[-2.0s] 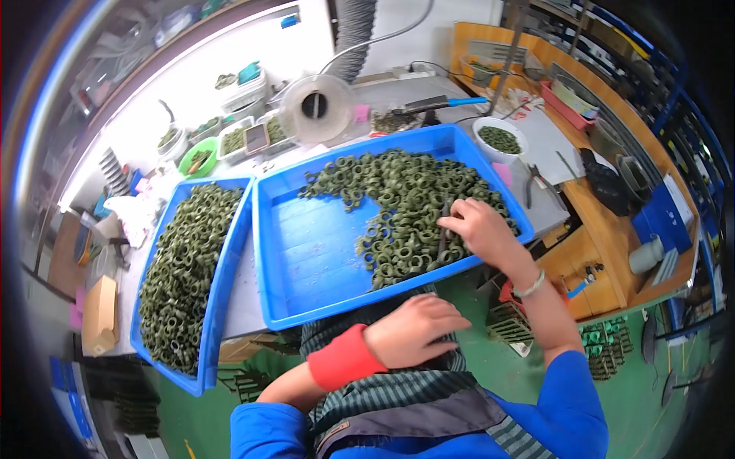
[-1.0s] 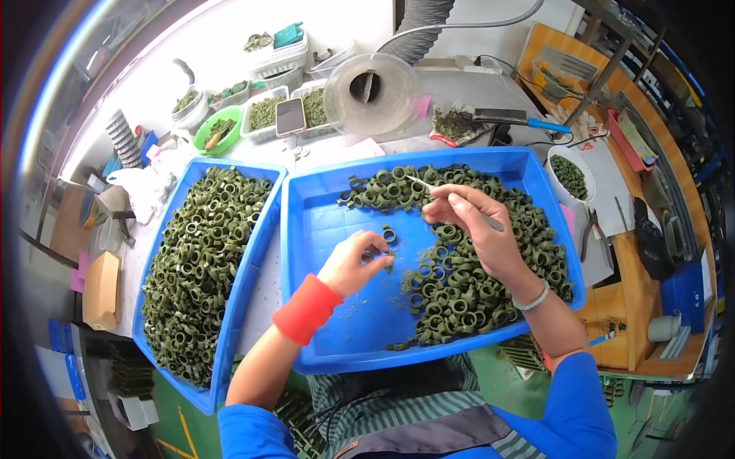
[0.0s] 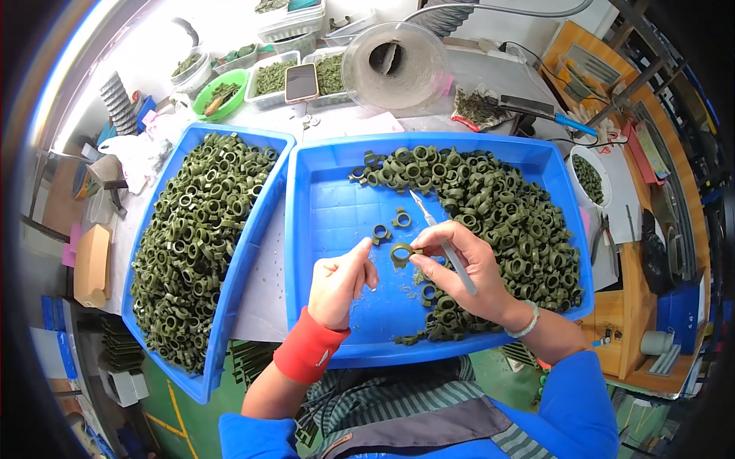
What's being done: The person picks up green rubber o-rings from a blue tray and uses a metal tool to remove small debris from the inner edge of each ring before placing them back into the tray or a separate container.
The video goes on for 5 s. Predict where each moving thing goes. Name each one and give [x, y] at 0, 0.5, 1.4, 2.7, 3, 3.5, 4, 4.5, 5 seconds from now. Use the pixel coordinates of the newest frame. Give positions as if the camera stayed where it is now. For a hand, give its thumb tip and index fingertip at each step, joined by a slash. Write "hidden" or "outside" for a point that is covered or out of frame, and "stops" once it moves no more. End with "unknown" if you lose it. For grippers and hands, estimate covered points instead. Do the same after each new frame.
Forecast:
metal scalpel: [443, 242] [440, 238] [434, 239] [466, 250] [437, 288] [469, 221] [455, 239] [457, 275] [429, 247]
green rubber ring: [401, 255] [399, 252] [398, 260] [394, 257] [387, 250] [394, 270] [402, 286] [388, 271] [406, 256]
left hand: [363, 256]/[368, 283] [397, 271]/[394, 251] [398, 275]/[393, 256] [380, 260]/[384, 247] [375, 254]/[375, 245] [383, 257]/[391, 246] [395, 267]/[406, 265] [377, 258]/[384, 247] [390, 265]/[392, 252]
right hand: [419, 262]/[422, 244] [419, 257]/[420, 238] [419, 257]/[416, 243] [444, 252]/[436, 250] [415, 292]/[413, 276] [467, 218]/[451, 214] [444, 245]/[431, 249] [429, 279]/[430, 274] [406, 272]/[407, 255]

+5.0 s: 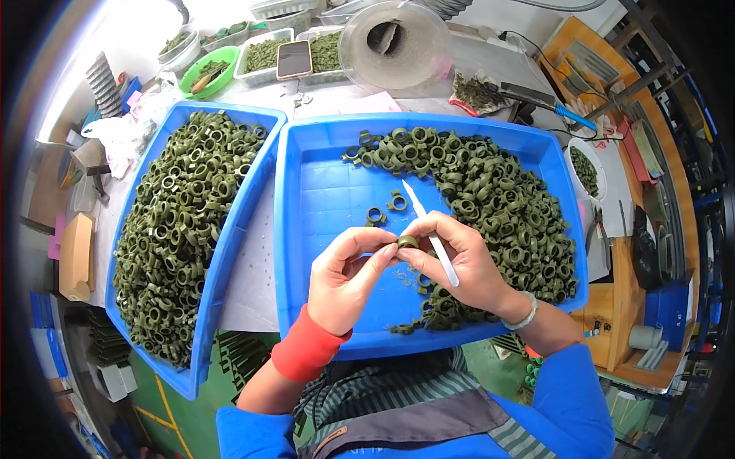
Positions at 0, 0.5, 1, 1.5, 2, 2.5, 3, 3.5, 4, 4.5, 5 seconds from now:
metal scalpel: [431, 233] [433, 233] [420, 185] [426, 219] [440, 228] [421, 206] [401, 205] [443, 220] [445, 230] [409, 297] [415, 234]
green rubber ring: [407, 242] [399, 247] [348, 243] [350, 243] [351, 258] hidden hidden hidden hidden hidden hidden
green rubber ring: [397, 202] [397, 202] [402, 203] [380, 242] [385, 246] [334, 229] [319, 265] [323, 270] [327, 276] hidden hidden
green rubber ring: [374, 216] [374, 216] [374, 216] [374, 216] [374, 216] [374, 216] [364, 230] [364, 246] [371, 254] [366, 240] [379, 247]
left hand: [390, 251]/[391, 237] [377, 243]/[381, 241] [337, 230]/[349, 228] [364, 248]/[367, 234] [366, 261]/[369, 238] [317, 244]/[321, 220] [346, 252]/[347, 233] [352, 252]/[358, 235] [358, 260]/[369, 243] [354, 247]/[360, 229] [362, 254]/[368, 232]
right hand: [406, 259]/[407, 241] [416, 244]/[405, 232] [400, 216]/[408, 197] [389, 261]/[398, 236] [402, 245]/[397, 223] [397, 236]/[396, 215] [377, 240]/[376, 224] [460, 202]/[421, 205] [423, 235]/[415, 238] [381, 302]/[389, 281] [392, 255]/[386, 235]

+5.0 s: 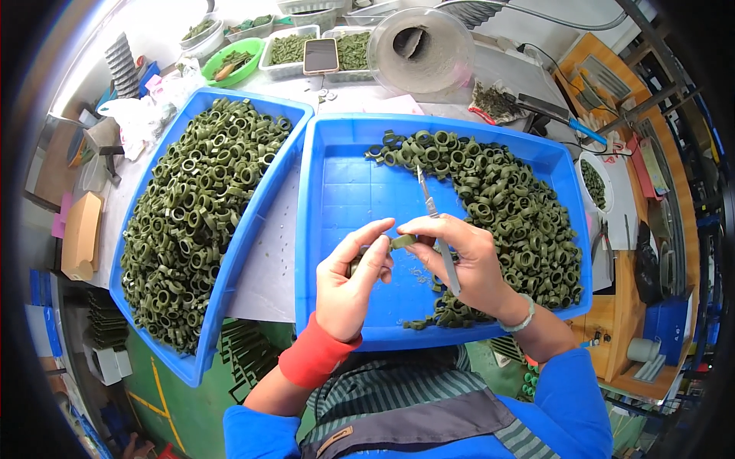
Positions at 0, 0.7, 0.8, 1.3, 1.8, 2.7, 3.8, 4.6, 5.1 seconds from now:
metal scalpel: [438, 231] [439, 228] [439, 228] [479, 200] [481, 229] [463, 229] [429, 228] [443, 237] [474, 197]
green rubber ring: [403, 241] [401, 240] [401, 240] [391, 244] [397, 270] hidden hidden hidden hidden
green rubber ring: hidden hidden hidden hidden [437, 235] [416, 240] [392, 256] [394, 247] [373, 243]
left hand: [385, 247]/[392, 226] [388, 257]/[384, 237] [388, 256]/[384, 237] [368, 243]/[377, 231] [404, 245]/[411, 232] [401, 252]/[400, 232] [372, 245]/[378, 230] [376, 256]/[377, 238] [354, 239]/[368, 230]
right hand: [414, 250]/[411, 230] [411, 250]/[410, 232] [411, 249]/[409, 232] [479, 210]/[477, 206] [454, 232]/[461, 227] [433, 251]/[449, 241] [400, 254]/[415, 242] [411, 254]/[430, 250] [466, 203]/[472, 197]

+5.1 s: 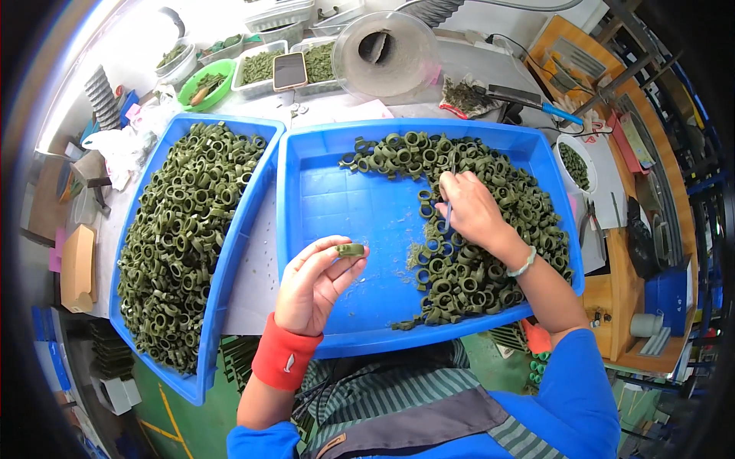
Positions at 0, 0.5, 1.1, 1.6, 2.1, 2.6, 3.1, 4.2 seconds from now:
metal scalpel: [450, 193] [422, 192] [427, 217] [418, 235] [421, 229] [453, 187] [423, 205] [421, 225]
green rubber ring: [350, 250] [342, 276] hidden hidden hidden hidden hidden hidden
green rubber ring: hidden [411, 195] [385, 247] [384, 247] [376, 242] [363, 245] [349, 278] hidden
green rubber ring: hidden hidden hidden hidden hidden [412, 222] [410, 229] [386, 246]
left hand: [331, 248]/[344, 238] [351, 247]/[354, 245] [359, 250]/[367, 239] [362, 255]/[368, 245] [363, 262]/[359, 244] [350, 257]/[352, 242] [363, 252]/[368, 244] [367, 252]/[371, 246]
right hand: [443, 200]/[448, 193] [418, 202]/[418, 195] [390, 240]/[404, 226] [387, 249]/[385, 237] [389, 258]/[386, 227] [430, 202]/[445, 198] [412, 225]/[420, 216] [394, 234]/[405, 232]

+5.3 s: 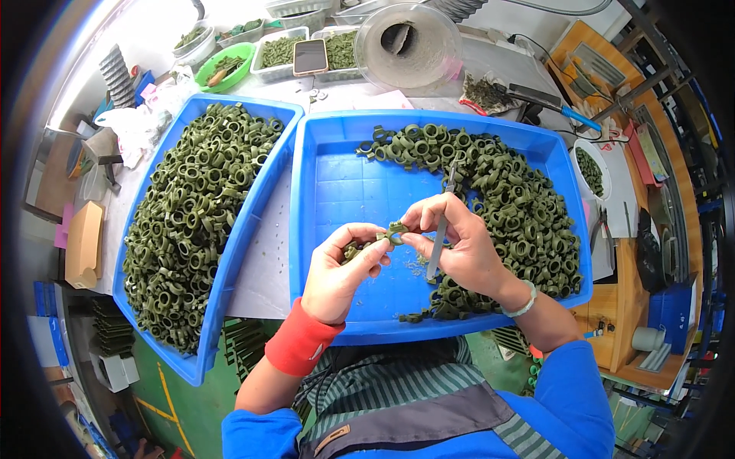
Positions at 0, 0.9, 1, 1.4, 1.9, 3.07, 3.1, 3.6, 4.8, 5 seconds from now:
metal scalpel: [442, 221] [462, 210] [467, 208] [462, 222] [479, 237] [441, 232] [439, 238] [438, 227] [473, 209] [439, 224]
green rubber ring: [396, 233] [393, 252] [395, 257] [397, 256] [392, 229] hidden hidden hidden hidden hidden
green rubber ring: hidden hidden hidden hidden hidden [422, 224] [419, 230] [407, 244] [397, 233] [407, 236]
left hand: [381, 246]/[382, 232] [378, 246]/[377, 249] [380, 249]/[377, 252] [381, 247]/[378, 249] [376, 237]/[376, 233] [391, 245]/[396, 238] [396, 244]/[400, 238] [391, 249]/[394, 237] [381, 239]/[379, 235] [390, 241]/[391, 228]
right hand: [410, 238]/[424, 225] [449, 206]/[431, 215] [446, 214]/[433, 221] [437, 231]/[429, 237] [434, 243]/[422, 230] [441, 244]/[435, 234] [437, 245]/[430, 233] [417, 250]/[418, 230] [452, 209]/[434, 192] [421, 244]/[415, 222]

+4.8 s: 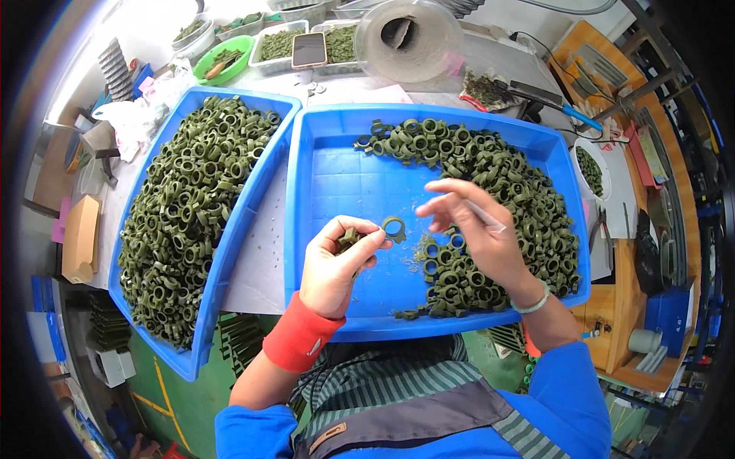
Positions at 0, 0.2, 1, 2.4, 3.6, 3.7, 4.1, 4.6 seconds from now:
metal scalpel: [471, 205] [436, 221] [469, 210] [495, 208] [441, 235] [441, 215] [446, 220] [446, 218]
green rubber ring: [393, 228] [403, 232] [398, 242] [402, 222] [367, 258] hidden hidden hidden
green rubber ring: hidden hidden hidden hidden [426, 243] [419, 237] [406, 237] [411, 238]
left hand: [376, 235]/[375, 231] [385, 237]/[387, 223] [381, 240]/[384, 226] [389, 233]/[386, 220] [369, 233]/[374, 227] [380, 243]/[381, 233] [393, 243]/[397, 236] [388, 236]/[399, 235]
right hand: [449, 205]/[431, 188] [417, 241]/[412, 218] [465, 203]/[437, 227] [461, 202]/[450, 189] [433, 240]/[434, 233] [426, 239]/[432, 228] [422, 233]/[415, 220] [424, 238]/[416, 224]

